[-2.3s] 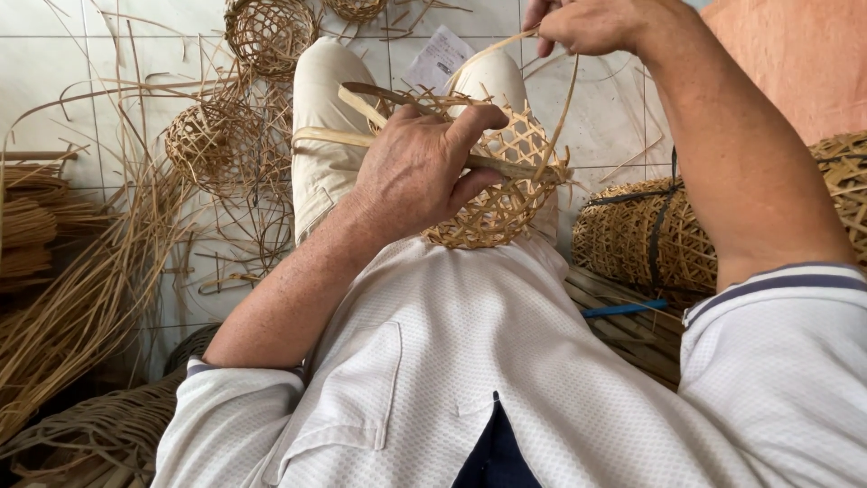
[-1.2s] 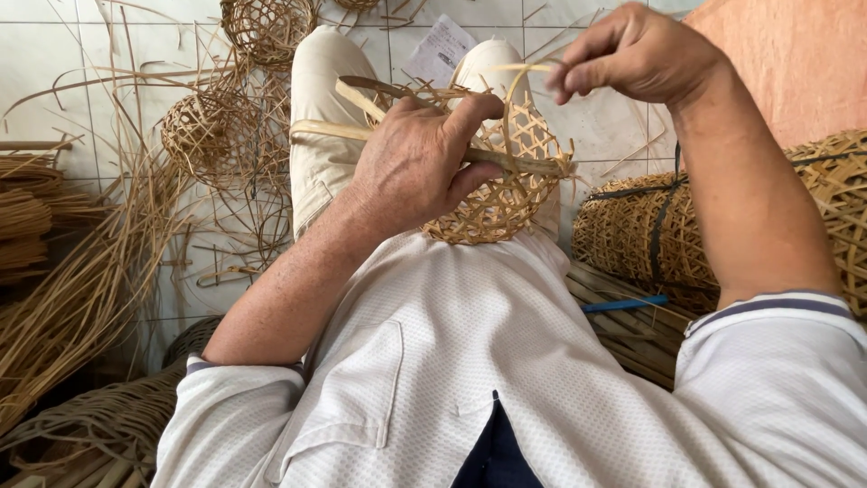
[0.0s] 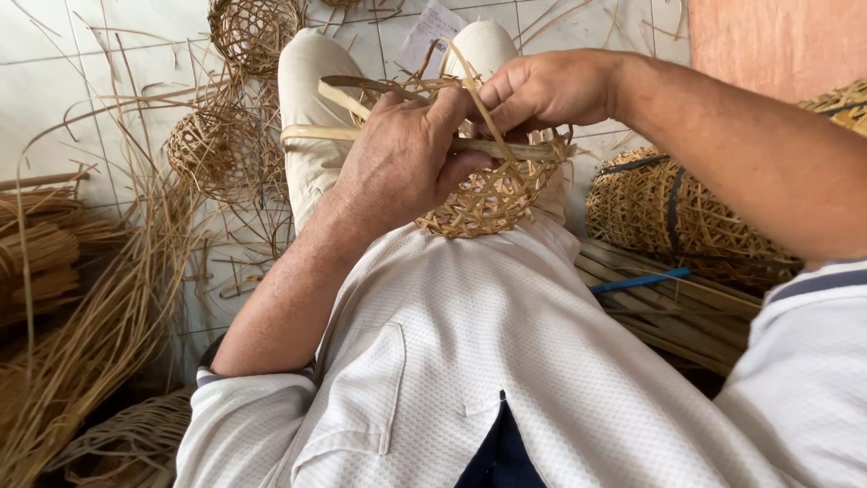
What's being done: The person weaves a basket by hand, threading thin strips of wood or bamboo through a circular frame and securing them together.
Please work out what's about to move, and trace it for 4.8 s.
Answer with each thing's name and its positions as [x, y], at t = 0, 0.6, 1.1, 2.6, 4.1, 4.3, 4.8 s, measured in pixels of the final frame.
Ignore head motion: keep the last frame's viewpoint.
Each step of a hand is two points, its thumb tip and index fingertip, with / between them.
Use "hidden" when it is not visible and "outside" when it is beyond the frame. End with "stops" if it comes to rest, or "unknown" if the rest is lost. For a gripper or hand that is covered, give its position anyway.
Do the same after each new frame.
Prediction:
open-weave bamboo basket: [481, 163] [490, 163] [479, 161] [485, 159] [430, 135] [442, 133] [275, 61]
thin bamboo binding strip: [484, 108] [509, 117] [479, 154] [475, 213] [561, 151] [641, 128] [426, 115]
wide bamboo rim strip: [332, 133] [346, 131] [333, 134] [332, 131] [283, 153] [278, 147] [103, 137]
left hand: [494, 155]/[454, 124] [496, 161]/[486, 99] [478, 153]/[469, 131] [493, 168]/[524, 144] [415, 90]/[431, 68] [440, 86]/[448, 71] [249, 16]/outside
right hand: [480, 133]/[474, 148] [484, 132]/[504, 168] [502, 131]/[495, 143] [415, 342]/[436, 337] [573, 244]/[576, 223] [813, 164]/[805, 157] [609, 244]/[577, 219]

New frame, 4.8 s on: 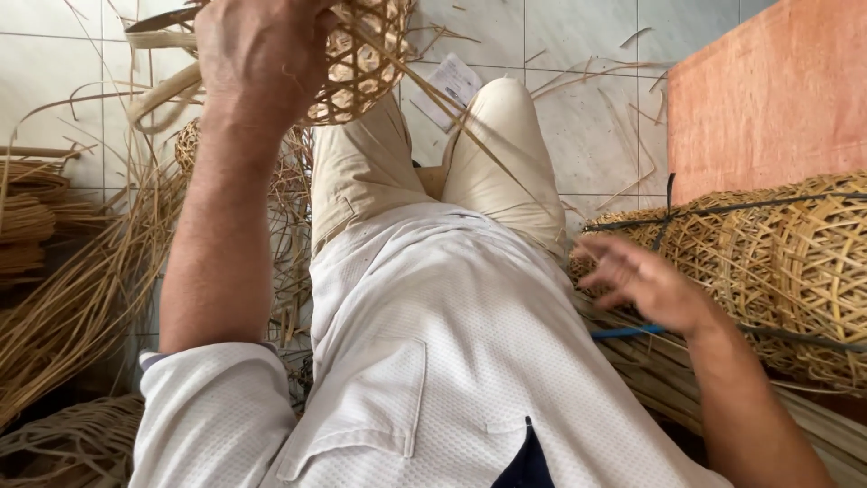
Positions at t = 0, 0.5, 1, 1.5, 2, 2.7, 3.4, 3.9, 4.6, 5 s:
open-weave bamboo basket: [339, 54] [219, 7] [394, 79] [392, 96] [452, 191] [447, 198] [444, 196] [433, 197] stops
thin bamboo binding strip: [461, 125] [431, 160] [604, 195] [572, 219] [499, 294] [502, 264] [499, 269] [491, 245] [526, 195] [537, 191]
wide bamboo rim strip: [169, 88] [20, 73] [212, 145] [221, 147] [291, 147] [291, 170] stops
left hand: [327, 12]/outside outside [394, 89]/[395, 53] [384, 99]/[397, 56] [442, 166]/[469, 141] [452, 152]/[444, 163] [447, 150]/[422, 164] [456, 148]/[417, 160] [455, 148]/[429, 153] [460, 149]/[430, 156]
right hand: [604, 263]/[574, 241] [606, 287]/[606, 284] [507, 348]/[460, 232] [624, 330]/[608, 321] [500, 154]/[491, 154] [468, 152]/[493, 171] [465, 138]/[450, 122] [442, 199]/[435, 181] [458, 184]/[455, 176] [455, 190]/[451, 188]

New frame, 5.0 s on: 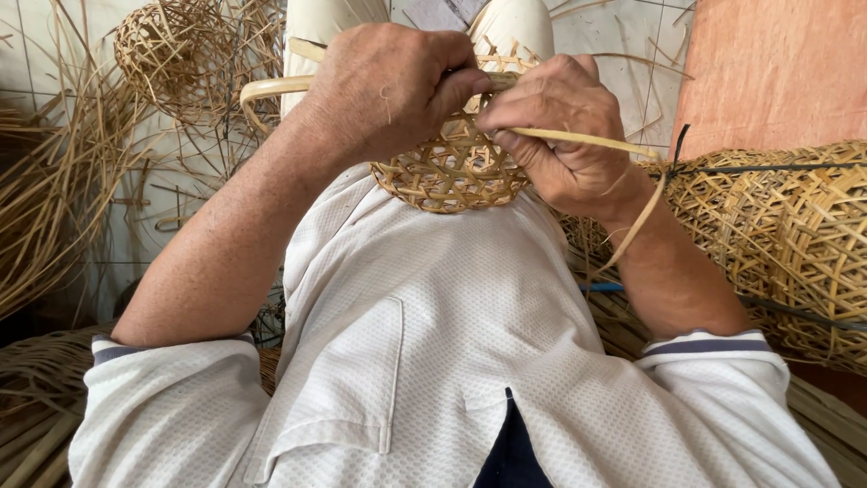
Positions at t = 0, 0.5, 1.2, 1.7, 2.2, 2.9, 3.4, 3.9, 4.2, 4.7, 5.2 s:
open-weave bamboo basket: [451, 142] [487, 145] [499, 131] [492, 142] [489, 144] [508, 141] [515, 139] [501, 125] [507, 131] [522, 121] [519, 125]
thin bamboo binding strip: [589, 140] [537, 9] [510, 9] [486, 5] [492, 5] [513, 8] [507, 6] [521, 39] [536, 39] [586, 34] [592, 42]
wide bamboo rim strip: [278, 87] [301, 91] [309, 75] [310, 79] [308, 81] [327, 99] [321, 86] [420, 130] [407, 120] [374, 296] [390, 294]
left hand: [492, 75]/[451, 81] [507, 122]/[483, 93] [508, 85]/[479, 100] [501, 100]/[493, 54] [497, 89]/[459, 84] [528, 87]/[495, 79] [513, 130]/[525, 72] [413, 140]/[407, 113] [435, 144]/[453, 74] [403, 113]/[461, 98] [427, 66]/outside
right hand: [487, 129]/[481, 126] [504, 48]/[496, 52] [683, 143]/[686, 112] [524, 122]/[513, 99] [534, 119]/[508, 115] [532, 110]/[546, 138] [545, 113]/[563, 135] [578, 135]/[594, 152] [586, 140]/[603, 157] [570, 212]/[587, 204] [570, 218]/[594, 207]

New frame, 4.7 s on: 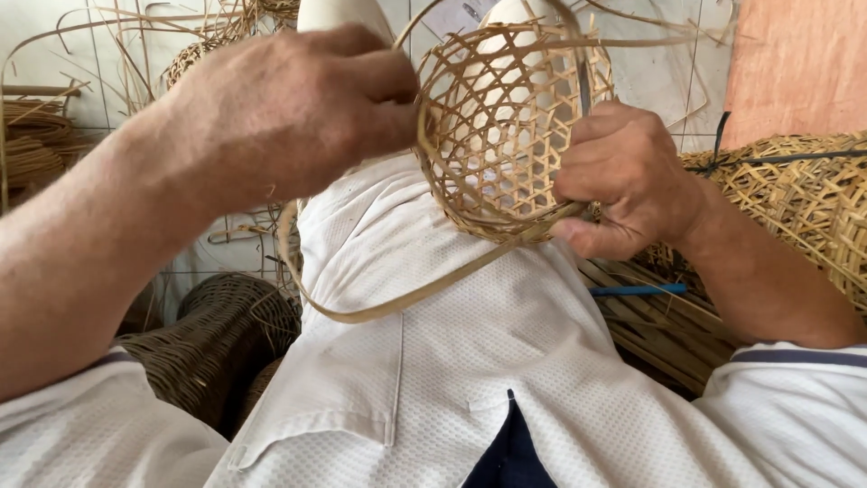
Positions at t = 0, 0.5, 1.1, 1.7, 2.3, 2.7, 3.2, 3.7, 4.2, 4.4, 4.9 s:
open-weave bamboo basket: [512, 136] [506, 141] [483, 153] [484, 152] [477, 156] [487, 157] [490, 155] [508, 156] [493, 149] [496, 138] [486, 140]
thin bamboo binding strip: [569, 45] [573, 53] [562, 61] [526, 76] [531, 67] [484, 35] [627, 78] [400, 91] [281, 162] [342, 92] [375, 96]
wide bamboo rim strip: [373, 313] [385, 311] [373, 329] [385, 351] [383, 344] [381, 335] [381, 328] [406, 313] [374, 298] [370, 293] [366, 316]
left hand: [387, 140]/[439, 122] [411, 92]/[417, 7] [483, 102]/[464, 82] [556, 211]/[565, 223] [554, 127]/[553, 150] [527, 71]/[520, 115] unknown
right hand: [562, 227]/[588, 215] [560, 233]/[593, 219] [544, 235]/[578, 220] [528, 269]/[567, 237] [526, 266]/[571, 235] [532, 256]/[570, 234] [521, 247]/[555, 231] [515, 271]/[562, 243] [529, 241]/[581, 233] [544, 243]/[587, 232] [532, 254]/[580, 231]

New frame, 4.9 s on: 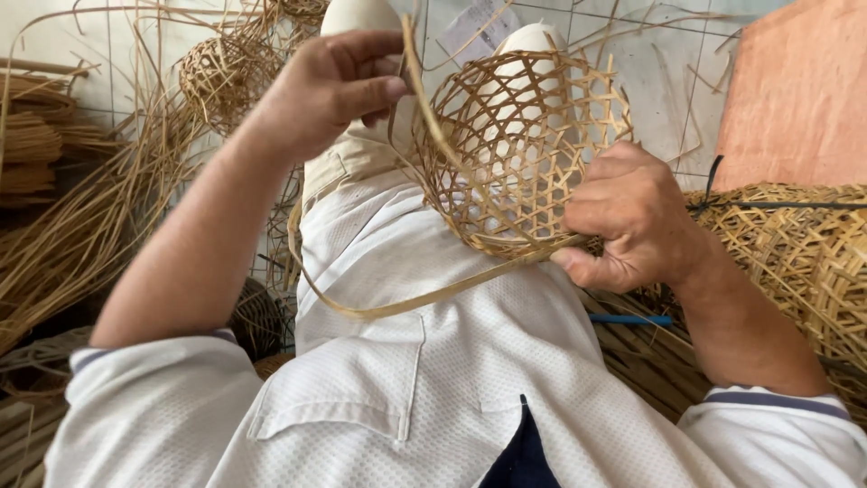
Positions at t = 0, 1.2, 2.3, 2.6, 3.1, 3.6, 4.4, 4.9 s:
open-weave bamboo basket: [522, 152] [519, 168] [518, 179] [510, 170] [517, 166] [538, 150] [551, 168] [566, 155]
thin bamboo binding strip: [423, 102] [469, 87] [381, 101] [427, 114] [425, 125] [545, 108] [570, 87] [551, 79]
wide bamboo rim strip: [393, 308] [400, 323] [411, 316] [408, 323] [405, 321] [322, 210] [397, 80] [392, 132]
left hand: [396, 90]/[406, 46] [562, 75]/[609, 61] [572, 126]/[584, 117] [571, 100]/[591, 104] [552, 176]/[563, 170] [495, 223]/[546, 171] [549, 172]/[564, 124] [582, 176]/[600, 145]
right hand: [558, 261]/[599, 244] [542, 257]/[591, 241] [550, 260]/[594, 243] [554, 260]/[599, 242] [556, 251]/[597, 238] [599, 198]/[617, 211] [613, 176]/[623, 200] [604, 198]/[613, 208]

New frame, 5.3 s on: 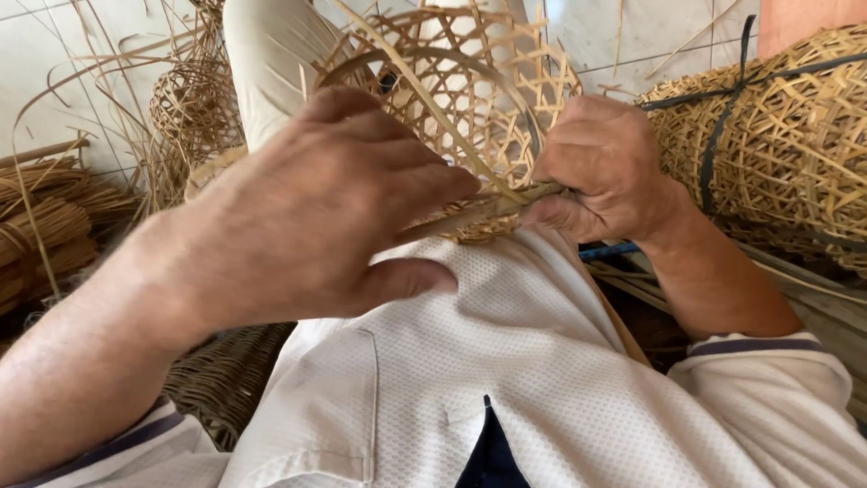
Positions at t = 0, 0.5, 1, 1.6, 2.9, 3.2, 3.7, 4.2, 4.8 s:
open-weave bamboo basket: [461, 119] [436, 114] [428, 123] [428, 124] [437, 123] [439, 126] [445, 142] [473, 154] [477, 152]
thin bamboo binding strip: [420, 88] [476, 106] [440, 122] [400, 129] [381, 130] [338, 151] [367, 112] [483, 82] [479, 88]
wide bamboo rim strip: [406, 235] [313, 275] [338, 303] [336, 287] [337, 280] [223, 201] [239, 227] [259, 138] [290, 96]
left hand: [457, 276]/[462, 192] [467, 210]/[455, 201] [429, 213]/[411, 221] [410, 187]/[464, 201] [437, 214]/[446, 215] [449, 216]/[431, 201] [442, 172]/[434, 169] [485, 131]/[486, 113] [494, 133]/[490, 130]
right hand: [530, 218]/[551, 189] [492, 233]/[527, 190] [484, 252]/[525, 200] [491, 237]/[529, 186] [491, 227]/[540, 189] [496, 212]/[543, 180] [488, 181]/[554, 163] [515, 131]/[572, 155] [524, 148]/[579, 169]

